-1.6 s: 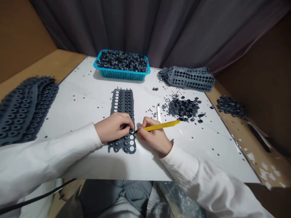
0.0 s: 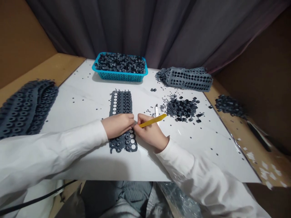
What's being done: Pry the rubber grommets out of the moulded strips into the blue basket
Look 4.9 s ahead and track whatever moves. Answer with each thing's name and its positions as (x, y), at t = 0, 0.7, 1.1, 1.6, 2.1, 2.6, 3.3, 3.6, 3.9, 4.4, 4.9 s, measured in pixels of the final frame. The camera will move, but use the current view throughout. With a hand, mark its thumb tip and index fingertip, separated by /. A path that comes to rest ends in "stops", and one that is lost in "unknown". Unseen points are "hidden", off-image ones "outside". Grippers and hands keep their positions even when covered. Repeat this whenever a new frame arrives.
yellow prying tool: (152, 121) (155, 118) (154, 117) (159, 118) (157, 120) (153, 121) stops
left hand: (132, 126)/(132, 129) (128, 122)/(133, 123) (131, 124)/(131, 126) (122, 95)/(121, 94) (125, 54)/(125, 51) (141, 54)/(140, 52) (143, 55)/(144, 54) (154, 67)/(152, 64) (152, 72)/(151, 70) (154, 68)/(153, 66) (148, 58)/(142, 55)
right hand: (137, 126)/(141, 127) (138, 122)/(142, 122) (138, 122)/(142, 122) (139, 119)/(145, 120) (139, 117)/(144, 120) (138, 119)/(142, 121) stops

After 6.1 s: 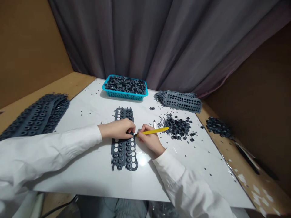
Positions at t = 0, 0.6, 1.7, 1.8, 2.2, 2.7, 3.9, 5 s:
yellow prying tool: (153, 131) (153, 131) (153, 126) (152, 127) (158, 125) (157, 127) (154, 128) (156, 124)
dark moulded rubber grommet strip: (124, 139) (126, 136) (127, 136) (128, 136) (128, 130) (126, 141) (127, 142) (128, 140)
left hand: (131, 135)/(133, 135) (133, 134)/(132, 137) (134, 130)/(133, 133) (135, 125)/(134, 127) (130, 146)/(132, 153) (127, 176)/(129, 175) (133, 118)/(132, 120) (135, 117)/(134, 118)
right hand: (139, 133)/(143, 134) (140, 135)/(142, 135) (140, 131)/(143, 131) (140, 131)/(143, 131) (143, 125)/(147, 126) (143, 128)/(147, 129) (140, 131)/(143, 131) (142, 126)/(145, 127)

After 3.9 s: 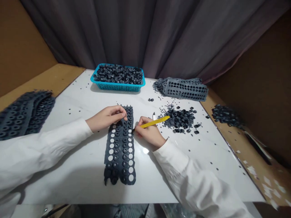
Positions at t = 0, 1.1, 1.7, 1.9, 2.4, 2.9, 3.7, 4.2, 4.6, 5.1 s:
yellow prying tool: (152, 123) (155, 118) (153, 117) (153, 117) (153, 114) (153, 114) (154, 112) (153, 112) (155, 109) (154, 109)
left hand: (126, 114)/(126, 116) (129, 113)/(129, 113) (132, 122)/(132, 123) (133, 122)/(132, 125) (133, 115)/(135, 115) (133, 119)/(134, 120) (134, 114)/(137, 115) (136, 108)/(136, 109) (133, 106)/(135, 106) (135, 113)/(137, 112)
right hand: (137, 128)/(140, 128) (139, 122)/(142, 122) (138, 121)/(141, 121) (139, 122)/(142, 122) (140, 117)/(143, 117) (140, 118)/(143, 118) (140, 114)/(143, 115) (140, 116)/(143, 116) (142, 110)/(145, 111) (142, 111)/(144, 111)

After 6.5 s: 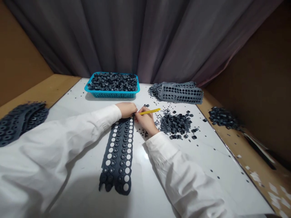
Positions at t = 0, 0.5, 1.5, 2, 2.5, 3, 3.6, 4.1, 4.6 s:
left hand: (132, 114)/(132, 115) (123, 109)/(123, 109) (104, 74)/(103, 73) (100, 72)/(100, 70) (90, 66)/(93, 70) (82, 63)/(89, 70) (82, 70)/(85, 73) (92, 76)/(92, 75) (128, 114)/(131, 113)

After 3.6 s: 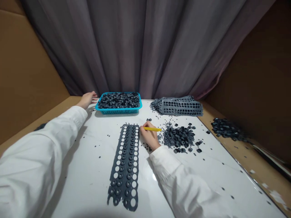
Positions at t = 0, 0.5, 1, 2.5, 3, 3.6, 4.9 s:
handful of black rubber grommets: hidden hidden hidden hidden (128, 124) (134, 130) (129, 127)
left hand: (93, 92)/(96, 95) (102, 98)/(102, 96) (133, 129)/(135, 128) (135, 130)/(134, 133) (133, 129)/(134, 127) (133, 133)/(136, 133) (132, 130)/(135, 132)
right hand: (142, 127)/(143, 129) (139, 126)/(141, 128) (139, 127)/(141, 128) (138, 130)/(141, 130) (139, 130)/(142, 130) (138, 130)/(142, 131) (138, 133)/(142, 133)

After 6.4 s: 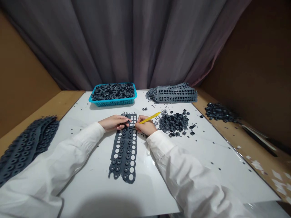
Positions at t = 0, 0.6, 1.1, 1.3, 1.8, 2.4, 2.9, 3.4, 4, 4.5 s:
yellow prying tool: (149, 119) (147, 120) (146, 120) (146, 120) (147, 120) (151, 120) (149, 123) stops
handful of black rubber grommets: (125, 124) (122, 119) (128, 123) (130, 124) (121, 119) (124, 123) (126, 127) (120, 119) (112, 108) hidden
left hand: (129, 120)/(131, 122) (125, 114)/(123, 117) (131, 128)/(132, 126) (130, 128)/(132, 127) (128, 121)/(127, 121) (129, 119)/(130, 121) (131, 130)/(131, 130) (131, 131)/(131, 132) (122, 109)/(120, 111) (106, 91)/(108, 94)

